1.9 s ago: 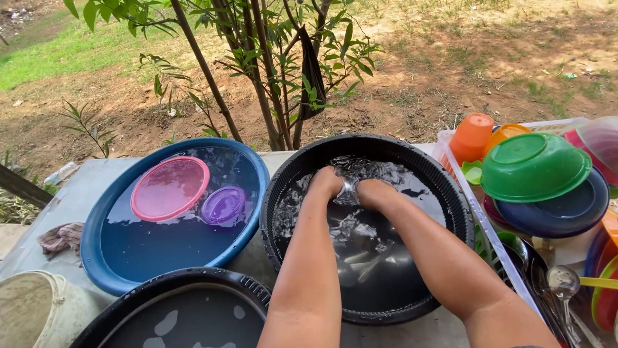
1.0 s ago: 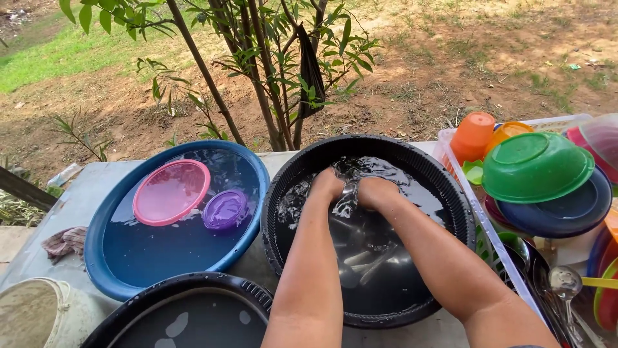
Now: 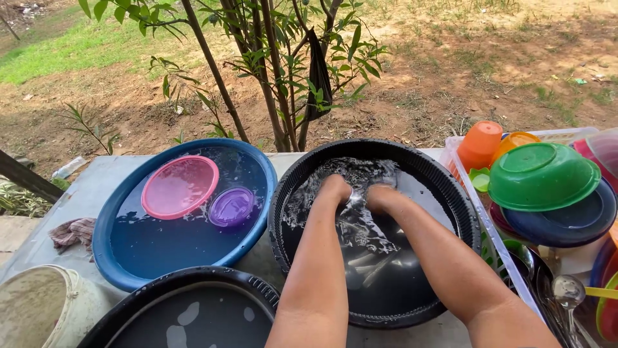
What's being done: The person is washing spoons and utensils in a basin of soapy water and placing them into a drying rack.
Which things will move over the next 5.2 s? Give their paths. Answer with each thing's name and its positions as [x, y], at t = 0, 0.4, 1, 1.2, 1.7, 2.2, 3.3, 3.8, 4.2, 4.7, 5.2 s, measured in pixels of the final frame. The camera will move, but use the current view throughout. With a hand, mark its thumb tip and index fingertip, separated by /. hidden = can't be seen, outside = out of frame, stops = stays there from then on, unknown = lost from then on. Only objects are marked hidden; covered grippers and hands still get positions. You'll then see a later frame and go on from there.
metal spoon: [355, 196] [361, 183] [369, 164] [413, 162] [570, 269] hidden hidden hidden hidden hidden hidden
left hand: [343, 185]/[343, 188] [342, 170]/[342, 174] [353, 145]/[343, 161] [353, 154]/[345, 164] [363, 180]/[351, 182] [356, 181]/[351, 183] [367, 178]/[357, 184] [349, 172]/[345, 171] [339, 171]/[341, 171] [342, 166]/[339, 174] [342, 173]/[342, 179]
right hand: [367, 206]/[378, 204] [371, 188]/[374, 197] [381, 184]/[385, 184] [430, 187]/[437, 194] [608, 302]/[596, 300] [436, 239]/[442, 248] [365, 186]/[369, 189] [366, 188]/[368, 193] [361, 193]/[364, 203] [362, 188]/[364, 195] [368, 190]/[369, 204]

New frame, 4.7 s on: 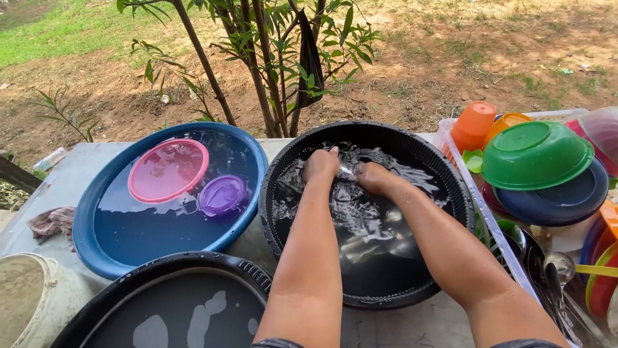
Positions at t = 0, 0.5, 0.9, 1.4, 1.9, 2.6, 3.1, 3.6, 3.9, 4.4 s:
left hand: [333, 150]/[330, 159] [333, 156]/[333, 163] [335, 156]/[332, 157] [334, 155]/[336, 150] [336, 155]/[333, 150] [331, 154]/[327, 151] [327, 147]/[326, 149] [329, 153]/[326, 147] [328, 152]/[325, 145] [333, 155]/[330, 150]

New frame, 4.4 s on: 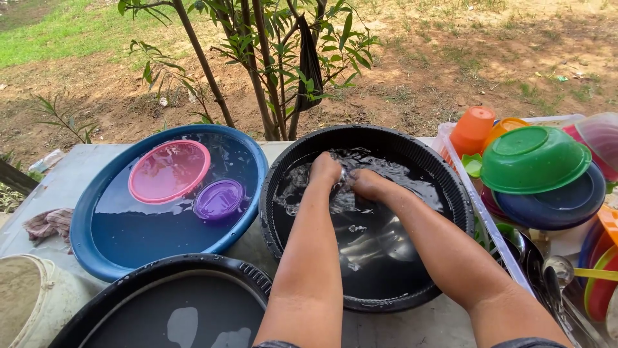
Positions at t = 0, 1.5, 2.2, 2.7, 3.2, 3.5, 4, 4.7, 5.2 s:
metal spoon: [345, 176] [345, 170] [347, 171] [350, 173] [349, 175] [349, 170] [353, 176] [356, 173] [382, 171]
left hand: [333, 160]/[330, 155] [333, 151]/[330, 159] [334, 152]/[335, 157] [337, 152]/[336, 154] [337, 161]/[333, 167] [345, 161]/[339, 165] [349, 163]/[344, 163] [344, 167]/[345, 160] [337, 160]/[340, 163]
right hand: [350, 179]/[347, 185] [349, 177]/[352, 180] [351, 176]/[354, 181] [352, 177]/[353, 181] [353, 180]/[359, 191] [352, 175]/[356, 180] [362, 179]/[361, 186] [363, 181]/[355, 176] [367, 199]/[375, 192]

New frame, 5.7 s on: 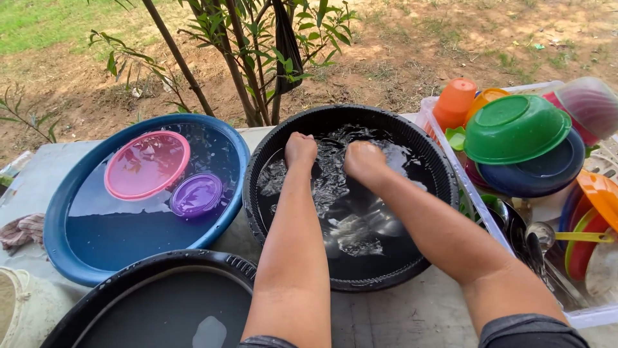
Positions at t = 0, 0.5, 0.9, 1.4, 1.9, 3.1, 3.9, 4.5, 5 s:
metal spoon: [392, 147] [432, 140] [515, 208] hidden hidden hidden hidden hidden hidden
metal spoon: hidden hidden hidden hidden hidden [340, 140] [336, 155] [337, 164] [334, 159]
left hand: [308, 135]/[307, 139] [318, 144]/[311, 140] [318, 143]/[315, 149] [323, 147]/[319, 149] [323, 146]/[319, 149] [345, 159]/[345, 159] [323, 156]/[331, 153] [311, 151]/[307, 146] [309, 145]/[311, 142]
right hand: [351, 156]/[354, 161] [455, 159]/[469, 171] [531, 228]/[542, 233] [407, 195]/[421, 197] [364, 191]/[368, 182] [342, 135]/[347, 132] [341, 156]/[343, 159] [358, 170]/[358, 175] [348, 174]/[346, 176]

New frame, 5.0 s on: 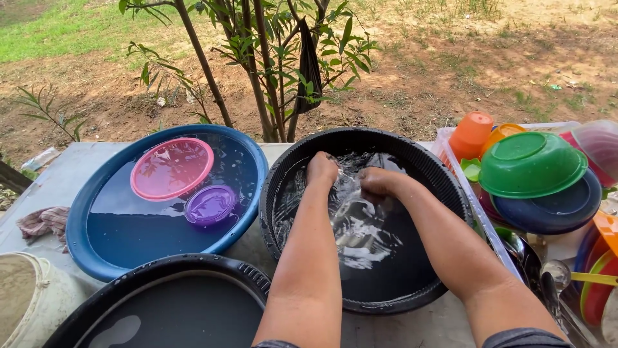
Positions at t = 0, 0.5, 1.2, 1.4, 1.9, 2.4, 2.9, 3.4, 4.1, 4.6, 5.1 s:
right hand: [361, 192]/[359, 195] [355, 182]/[358, 185] [364, 187]/[365, 192] [359, 184]/[362, 192] [365, 181]/[368, 196] [360, 187]/[341, 192] [361, 185]/[367, 192] [362, 183]/[363, 188] [375, 179]/[376, 184] [349, 181]/[357, 184] [359, 182]/[355, 185]

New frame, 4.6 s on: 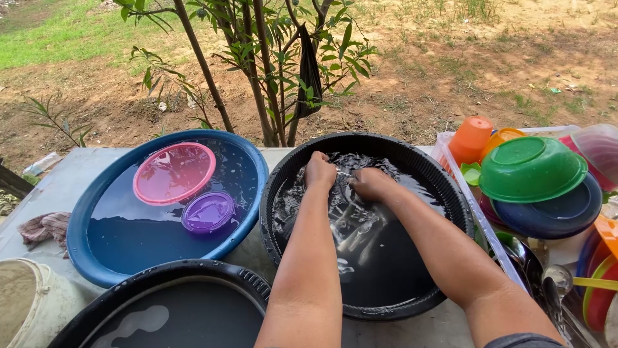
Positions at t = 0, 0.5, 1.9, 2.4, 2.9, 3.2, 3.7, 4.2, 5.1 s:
left hand: [329, 164]/[326, 160] [324, 159]/[317, 160] [331, 163]/[334, 164] [323, 161]/[325, 163] [325, 154]/[326, 160] [324, 159]/[329, 161] [327, 165]/[330, 163] [332, 174]/[336, 179] [321, 162]/[326, 165]
right hand: [348, 182]/[357, 184] [358, 182]/[354, 185] [360, 175]/[353, 174] [350, 179]/[349, 185] [350, 175]/[349, 179] [356, 178]/[353, 178] [351, 177]/[353, 179] [363, 184]/[357, 185] [361, 185]/[358, 190]

